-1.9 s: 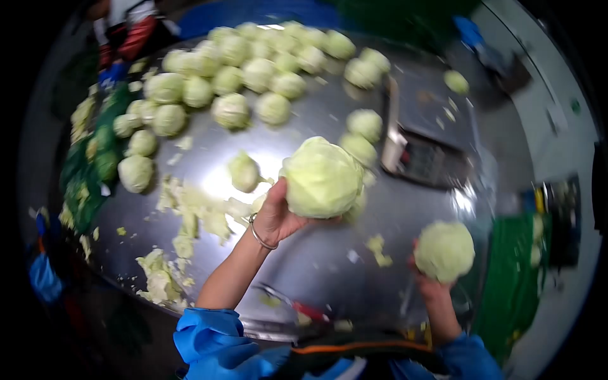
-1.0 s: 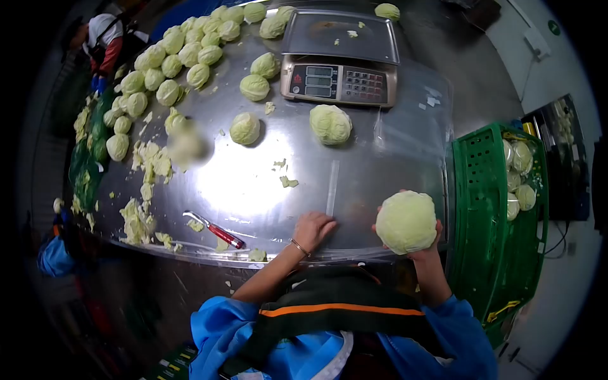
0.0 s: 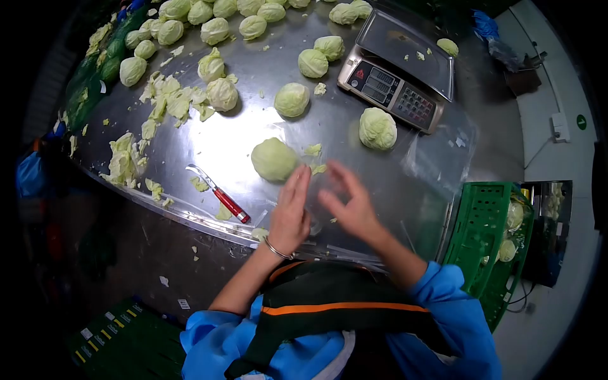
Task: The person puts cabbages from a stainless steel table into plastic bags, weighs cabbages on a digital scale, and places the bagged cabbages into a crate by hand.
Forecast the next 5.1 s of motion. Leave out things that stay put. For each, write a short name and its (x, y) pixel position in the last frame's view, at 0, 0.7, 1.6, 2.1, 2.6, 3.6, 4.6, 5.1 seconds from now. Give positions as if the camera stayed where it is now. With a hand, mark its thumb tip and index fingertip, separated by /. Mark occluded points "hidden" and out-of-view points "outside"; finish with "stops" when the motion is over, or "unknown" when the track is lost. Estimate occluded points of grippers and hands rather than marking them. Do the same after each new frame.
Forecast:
smooth round green cabbage: (275, 160) (275, 160) (275, 160) (275, 160) (275, 160) (275, 160) (275, 160) (268, 145)
leafy pale green cabbage: (377, 128) (407, 164) (371, 238) (343, 219) (348, 215) (390, 253) (252, 188) (274, 167)
clear plastic bag: (290, 185) (284, 164) (284, 164) (284, 164) (284, 164) (291, 179) (266, 180) (304, 176)
left hand: (302, 207)/(308, 170) (310, 192)/(314, 163) (343, 281)/(336, 223) (285, 234)/(286, 233) (320, 211)/(318, 185) (295, 226)/(300, 212) (253, 214)/(220, 200) (244, 141)/(252, 125)
right hand: (322, 196)/(335, 160) (447, 165)/(403, 132) (402, 270)/(384, 199) (369, 244)/(349, 175) (376, 241)/(360, 168) (425, 258)/(385, 213) (286, 192)/(301, 171) (342, 148)/(346, 135)

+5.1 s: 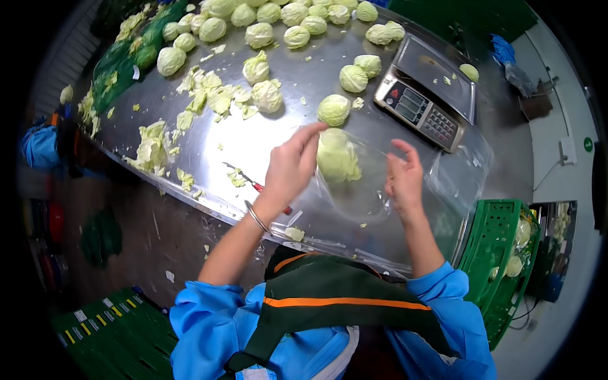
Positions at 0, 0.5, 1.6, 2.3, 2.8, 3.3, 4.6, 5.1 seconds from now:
smooth round green cabbage: (333, 144) (448, 193) (417, 187) (422, 183) (434, 192) (451, 205) (390, 206) (431, 210)
leafy pale green cabbage: (339, 163) (441, 186) (386, 192) (393, 189) (480, 182) (465, 196) (367, 212) (461, 248)
clear plastic bag: (351, 178) (445, 203) (384, 206) (397, 191) (470, 186) (461, 200) (383, 209) (449, 209)
left hand: (316, 137)/(322, 125) (417, 171)/(419, 166) (344, 198)/(341, 206) (356, 198)/(359, 190) (477, 139)/(475, 137) (428, 138)/(428, 144) (373, 207)/(373, 190) (509, 200)/(481, 181)
right hand: (390, 156)/(392, 145) (481, 205)/(485, 201) (360, 292)/(360, 286) (411, 199)/(413, 194) (516, 206)/(513, 197) (511, 209)/(513, 202) (407, 202)/(407, 192) (470, 211)/(453, 196)

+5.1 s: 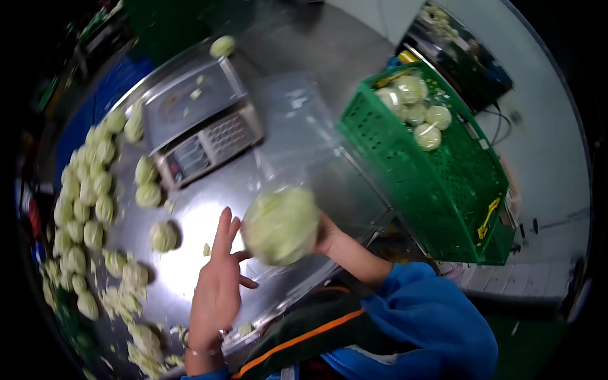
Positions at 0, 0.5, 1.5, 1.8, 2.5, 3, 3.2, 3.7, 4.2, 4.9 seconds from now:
smooth round green cabbage: (282, 223) (442, 123) hidden hidden hidden hidden hidden hidden hidden hidden
leafy pale green cabbage: (352, 208) (428, 141) hidden hidden hidden hidden hidden hidden hidden hidden
clear plastic bag: (282, 217) (439, 127) hidden hidden hidden hidden hidden hidden hidden hidden
pale green cabbage: (144, 340) (144, 340) (144, 340) (144, 340) (132, 324) (180, 106) (163, 112) (163, 112) (163, 112) (176, 100)
clear plastic bag: hidden (304, 121) (227, 271) (193, 323) (207, 316) (166, 303) (170, 287) (114, 269) (118, 213) (220, 267)
left hand: (230, 250)/(231, 214) (294, 159)/(292, 146) (216, 303)/(213, 302) (191, 347)/(187, 343) (224, 328)/(214, 316) (189, 331)/(177, 321) (209, 332)/(206, 320) (151, 319)/(131, 316) (172, 288)/(155, 269) (261, 291)/(251, 274)
right hand: (300, 194)/(276, 198) (443, 135)/(427, 129) (244, 164)/(237, 154) (118, 267)/(114, 260) (119, 320)/(126, 314) (176, 97)/(205, 72) (234, 107)/(247, 93) (303, 228)/(308, 208) (237, 159)/(235, 154) (169, 107)/(176, 84)

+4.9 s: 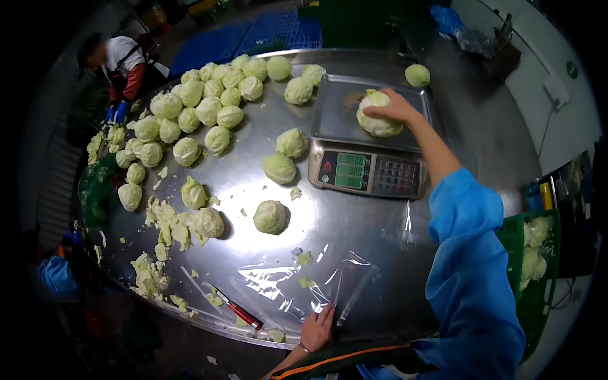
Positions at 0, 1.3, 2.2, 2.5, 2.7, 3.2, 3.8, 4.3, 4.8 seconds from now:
pale green cabbage: (380, 113) (259, 330) (273, 355) (273, 355) (273, 355) (273, 355) (273, 355) (284, 364) (244, 350)
clear plastic bag: (309, 282) (278, 328) (294, 349) (298, 341) (285, 342) (297, 332) (299, 324) (291, 359) (242, 355)
left hand: (329, 324)/(333, 308) (244, 331)/(241, 322) (280, 359)/(283, 361) (282, 356)/(286, 357) (295, 361)/(298, 359) (297, 366)/(300, 364) (315, 353)/(316, 350) (229, 344)/(234, 343) (204, 346)/(210, 343)
right hand: (367, 113)/(378, 91) (324, 312)/(323, 312) outside outside (301, 379)/(296, 373) outside (347, 331)/(340, 326) (398, 324)/(392, 324) (293, 358)/(293, 341)

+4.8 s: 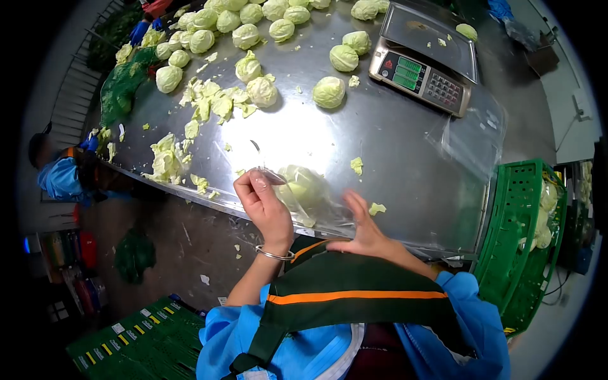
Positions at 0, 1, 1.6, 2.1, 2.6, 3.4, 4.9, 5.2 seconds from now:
pale green cabbage: (300, 191) (343, 209) (548, 273) (510, 303) hidden hidden hidden hidden
clear plastic bag: (300, 193) (349, 204) (556, 275) (517, 299) hidden hidden hidden hidden
large pale green cabbage: (168, 79) (168, 79) (168, 79) (168, 79) (168, 79) (167, 78) (459, 47) (459, 47)
whitish wrinkled cabbage: (262, 92) (262, 92) (262, 92) (262, 92) (262, 92) (262, 92) (278, 87) (311, 47)
loose cabbage leaves: (215, 101) (215, 101) (215, 101) (215, 101) (215, 101) (215, 101) (160, 130) (165, 146)
left hand: (254, 176)/(260, 176) (327, 205)/(333, 191) (451, 232)/(457, 218) (315, 139)/(304, 128) (198, 108)/(174, 112) (159, 79)/(162, 80) (185, 103)/(181, 95) (280, 95)/(279, 78)
right hand: (339, 228)/(351, 196) (351, 212)/(359, 182) (547, 285)/(548, 272) (502, 310)/(499, 311) (514, 217)/(513, 212) (308, 109)/(306, 107) (263, 83)/(275, 65) (302, 45)/(310, 28)

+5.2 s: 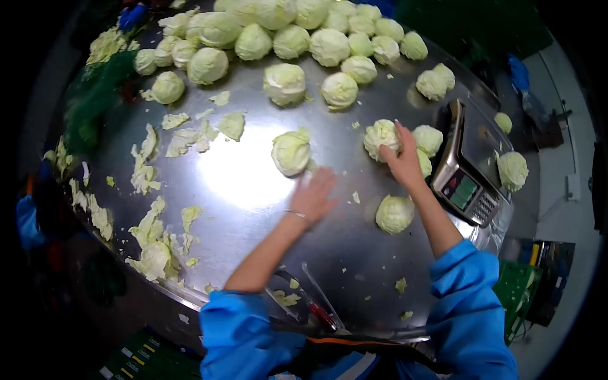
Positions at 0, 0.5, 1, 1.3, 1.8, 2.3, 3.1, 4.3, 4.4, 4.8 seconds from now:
large pale green cabbage: (512, 171) (512, 171) (512, 171) (513, 171) (494, 299) (434, 339) (435, 341) (403, 295) (406, 299) (429, 305)
clear plastic bag: hidden hidden hidden (515, 241) (504, 239) (481, 303) (447, 311) (440, 307) (421, 295) (445, 332)
left hand: (333, 201)/(335, 177) (235, 225)/(232, 220) (430, 264)/(426, 268) (487, 275)/(494, 270) (480, 248)/(479, 246) (437, 325)/(445, 321) (414, 296)/(417, 290) (403, 326)/(418, 307) (399, 324)/(415, 305) (418, 325)/(443, 310)
right hand: (385, 148)/(400, 124) (430, 252)/(443, 242) (523, 219)/(532, 208) (517, 171)/(522, 156) (510, 298)/(502, 283) (459, 336)/(444, 329) (463, 341)/(447, 331) (430, 290)/(421, 288) (425, 289)/(419, 287) (473, 314)/(468, 315)

